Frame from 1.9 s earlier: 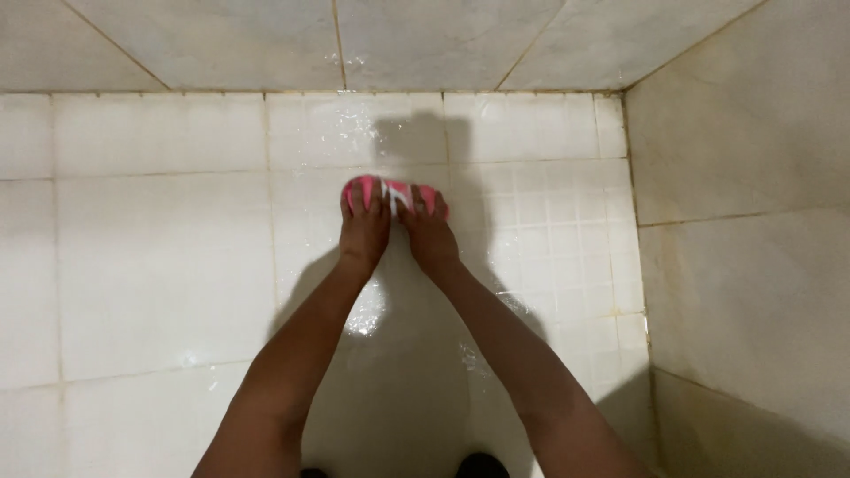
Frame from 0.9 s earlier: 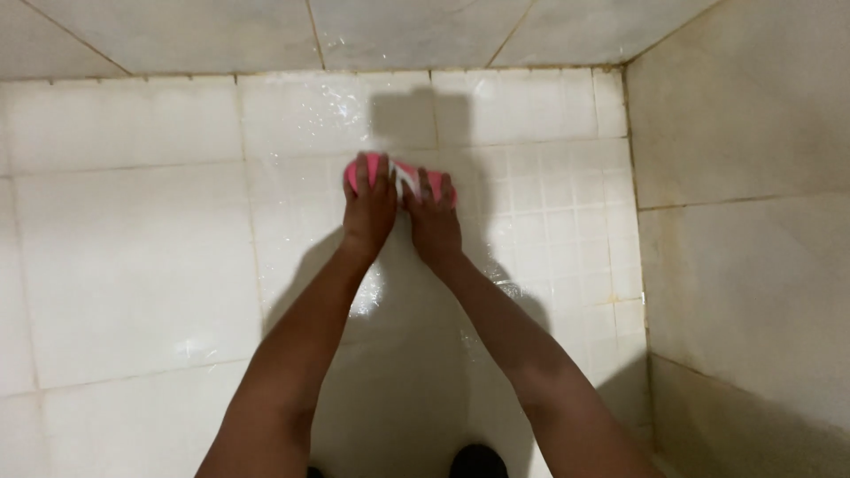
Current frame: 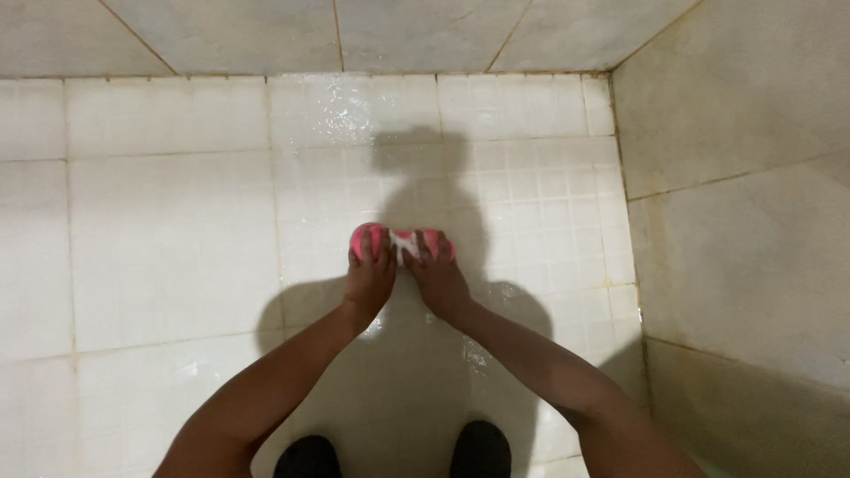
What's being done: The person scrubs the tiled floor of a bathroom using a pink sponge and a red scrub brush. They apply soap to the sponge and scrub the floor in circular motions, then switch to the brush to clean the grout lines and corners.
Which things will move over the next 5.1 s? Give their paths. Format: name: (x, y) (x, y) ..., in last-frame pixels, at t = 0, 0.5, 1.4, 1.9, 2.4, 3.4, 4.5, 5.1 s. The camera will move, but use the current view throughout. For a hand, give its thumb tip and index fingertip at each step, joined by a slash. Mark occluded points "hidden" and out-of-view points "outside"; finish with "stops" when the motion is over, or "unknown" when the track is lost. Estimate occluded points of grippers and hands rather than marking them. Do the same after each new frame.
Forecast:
pink sponge: (401, 246) (398, 188) (384, 238) (363, 176) (360, 182) (333, 170) (383, 217) (403, 125)
left hand: (389, 271)/(393, 242) (383, 208)/(389, 177) (361, 273)/(373, 238) (343, 206)/(351, 169) (346, 207)/(348, 175) (318, 188)/(319, 161) (375, 245)/(373, 212) (399, 143)/(394, 114)
right hand: (422, 270)/(404, 247) (408, 213)/(399, 183) (407, 270)/(384, 238) (380, 200)/(361, 171) (376, 205)/(361, 178) (352, 190)/(331, 162) (404, 236)/(387, 221) (418, 143)/(406, 122)

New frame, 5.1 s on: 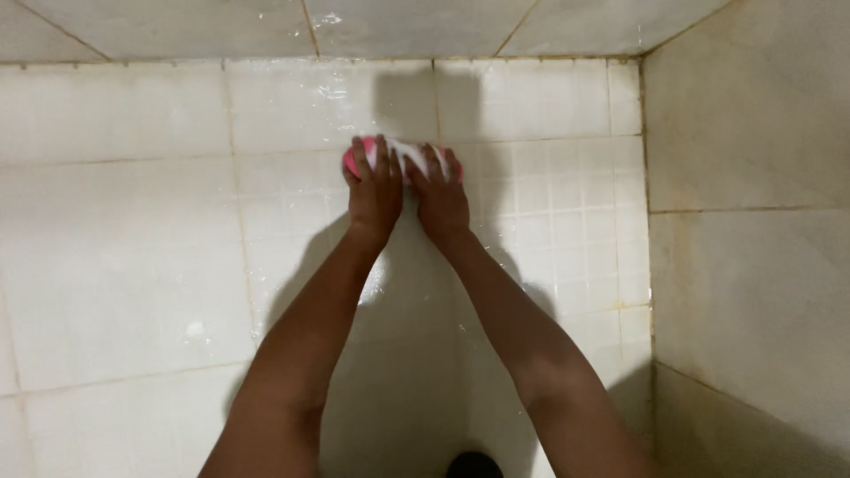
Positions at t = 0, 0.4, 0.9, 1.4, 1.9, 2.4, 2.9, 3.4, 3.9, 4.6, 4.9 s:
pink sponge: (402, 162) (407, 197) (421, 288) (415, 238) (412, 208) (415, 292) (415, 213) (417, 178) (415, 200) (417, 164) (419, 177)
left hand: (398, 181)/(392, 147) (398, 213)/(398, 184) (407, 309)/(408, 280) (413, 260)/(410, 222) (410, 229)/(404, 193) (404, 331)/(410, 292) (409, 232)/(410, 202) (410, 195)/(410, 168) (396, 239)/(401, 213) (414, 177)/(412, 152) (416, 190)/(414, 167)
right hand: (420, 184)/(406, 160) (420, 215)/(415, 190) (434, 308)/(422, 282) (407, 263)/(413, 226) (409, 235)/(412, 197) (411, 335)/(413, 288) (415, 234)/(417, 201) (416, 196)/(419, 165) (417, 242)/(415, 213) (419, 180)/(420, 151) (423, 195)/(422, 166)

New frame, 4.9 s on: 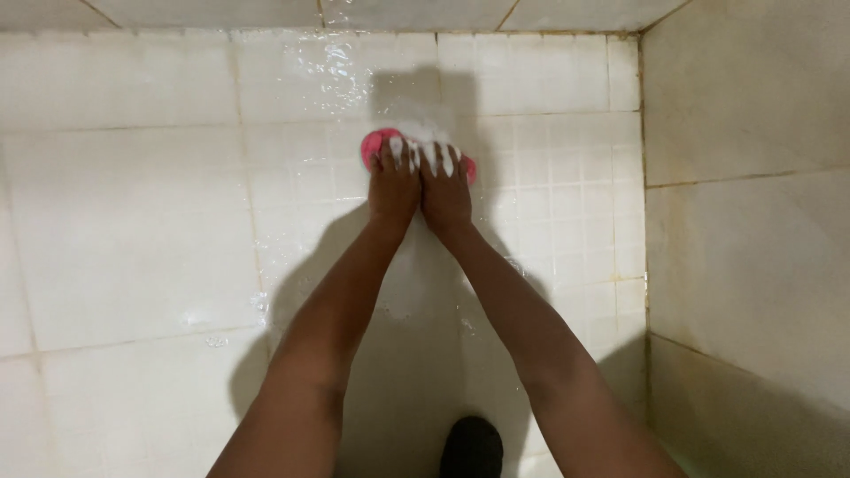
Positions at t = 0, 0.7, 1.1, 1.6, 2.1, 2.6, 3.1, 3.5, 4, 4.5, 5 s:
pink sponge: (418, 158) (415, 231) (413, 163) (417, 160) (444, 225) (456, 169) (457, 157) (457, 195) (446, 220) (453, 143) (449, 163)
left hand: (415, 173)/(412, 146) (409, 253)/(407, 219) (409, 182)/(408, 150) (417, 180)/(414, 153) (439, 247)/(440, 216) (453, 183)/(455, 156) (457, 172)/(455, 142) (453, 214)/(453, 188) (443, 236)/(442, 204) (449, 156)/(451, 126) (451, 183)/(445, 152)
right hand: (422, 179)/(421, 147) (409, 260)/(413, 221) (410, 189)/(415, 151) (419, 182)/(421, 150) (451, 250)/(450, 220) (460, 187)/(460, 159) (467, 177)/(468, 146) (463, 215)/(462, 185) (441, 243)/(451, 205) (451, 165)/(462, 128) (450, 187)/(456, 151)

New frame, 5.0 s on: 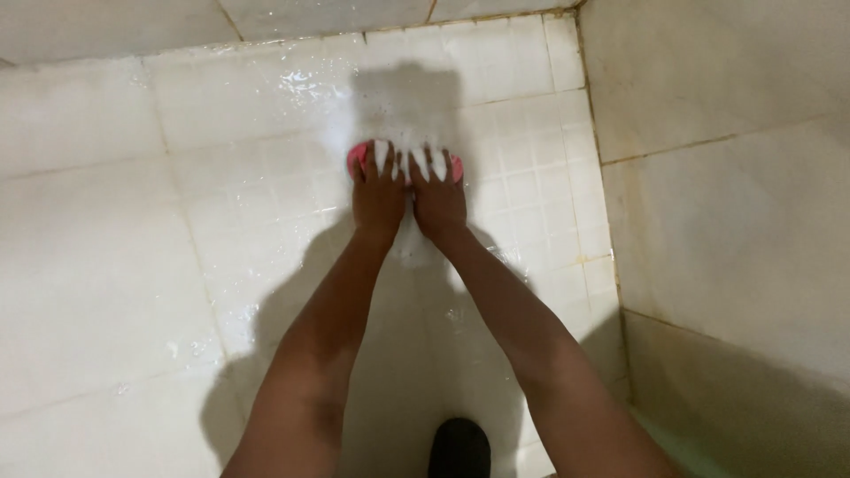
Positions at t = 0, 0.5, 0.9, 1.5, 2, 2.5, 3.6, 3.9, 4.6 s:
pink sponge: (405, 165) (410, 217) (424, 182) (430, 159) (426, 227) (417, 185) (401, 219) (400, 217) (394, 160)
left hand: (410, 185)/(401, 153) (407, 242)/(405, 218) (422, 193)/(418, 168) (430, 177)/(426, 149) (423, 247)/(419, 220) (418, 195)/(409, 167) (399, 237)/(394, 205) (398, 229)/(392, 199) (392, 166)/(385, 136)
right hand: (409, 189)/(410, 152) (425, 239)/(415, 211) (430, 200)/(427, 170) (435, 178)/(437, 147) (435, 254)/(430, 218) (426, 201)/(422, 166) (402, 247)/(404, 207) (401, 239)/(402, 200) (396, 177)/(399, 138)

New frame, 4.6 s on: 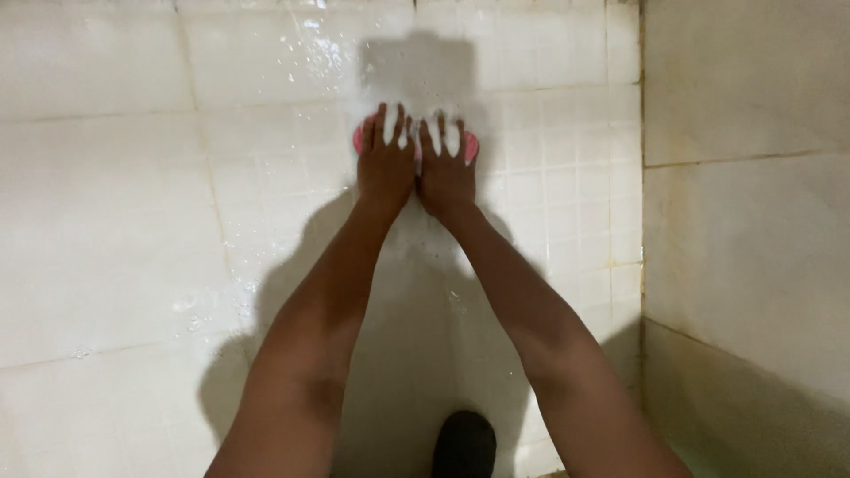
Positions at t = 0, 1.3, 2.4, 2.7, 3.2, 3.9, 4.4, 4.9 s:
pink sponge: (416, 143) (387, 214) (389, 207) (389, 207) (386, 204) (388, 158) (390, 155) (399, 219)
left hand: (414, 150)/(409, 116) (377, 242)/(383, 207) (377, 235)/(382, 201) (386, 244)/(397, 223) (386, 226)/(382, 186) (384, 176)/(386, 138) (380, 174)/(378, 135) (387, 247)/(392, 210)
right hand: (417, 162)/(423, 120) (403, 265)/(396, 208) (364, 252)/(354, 218) (378, 252)/(373, 203) (400, 240)/(394, 196) (401, 176)/(398, 138) (407, 176)/(398, 138) (433, 233)/(408, 207)

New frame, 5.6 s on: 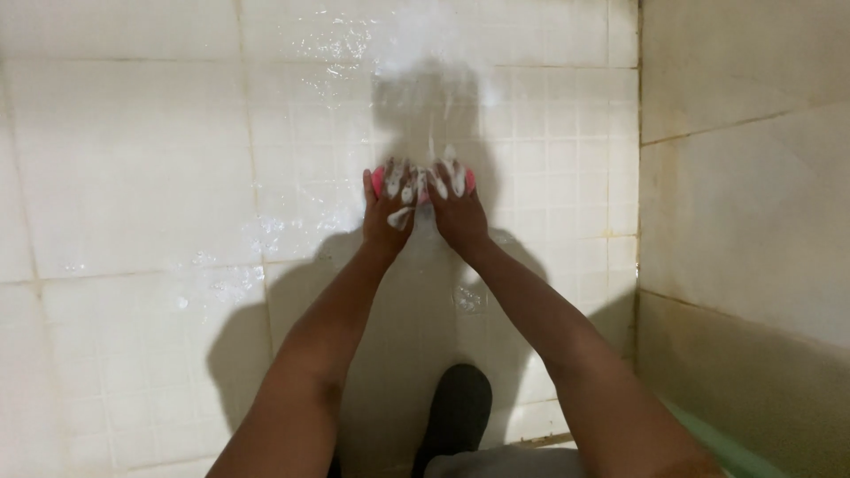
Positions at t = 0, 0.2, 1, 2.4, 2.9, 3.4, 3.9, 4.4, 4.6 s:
pink sponge: (424, 183) (424, 155) (421, 177) (461, 103) (449, 159) (465, 129) (482, 85) (480, 118) (456, 164)
left hand: (410, 207)/(418, 172) (413, 177)/(419, 142) (408, 200)/(412, 167) (446, 126)/(457, 91) (431, 179)/(439, 147) (449, 146)/(462, 113) (470, 102)/(479, 67) (479, 135)/(492, 102) (473, 173)/(482, 141)
right hand: (440, 204)/(429, 173) (442, 178)/(432, 147) (445, 199)/(430, 169) (476, 129)/(470, 96) (468, 180)/(458, 149) (479, 154)/(474, 122) (493, 117)/(492, 75) (490, 145)/(487, 111) (474, 183)/(469, 156)

